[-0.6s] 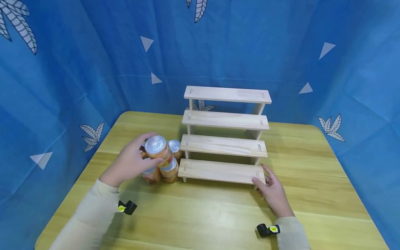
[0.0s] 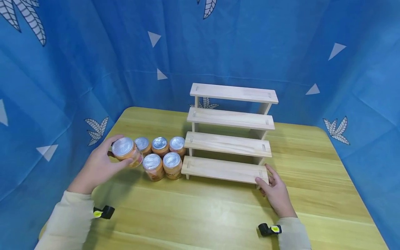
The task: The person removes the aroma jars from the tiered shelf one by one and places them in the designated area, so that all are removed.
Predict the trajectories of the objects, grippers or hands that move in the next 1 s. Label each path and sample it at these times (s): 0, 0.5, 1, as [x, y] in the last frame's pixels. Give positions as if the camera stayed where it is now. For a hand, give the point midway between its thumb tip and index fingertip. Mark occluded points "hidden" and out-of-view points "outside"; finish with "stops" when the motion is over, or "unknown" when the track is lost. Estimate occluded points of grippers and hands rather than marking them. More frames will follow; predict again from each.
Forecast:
orange aroma jar with silver lid: [127, 152] [126, 162] [134, 166]
left hand: [131, 147] [129, 157] [139, 162]

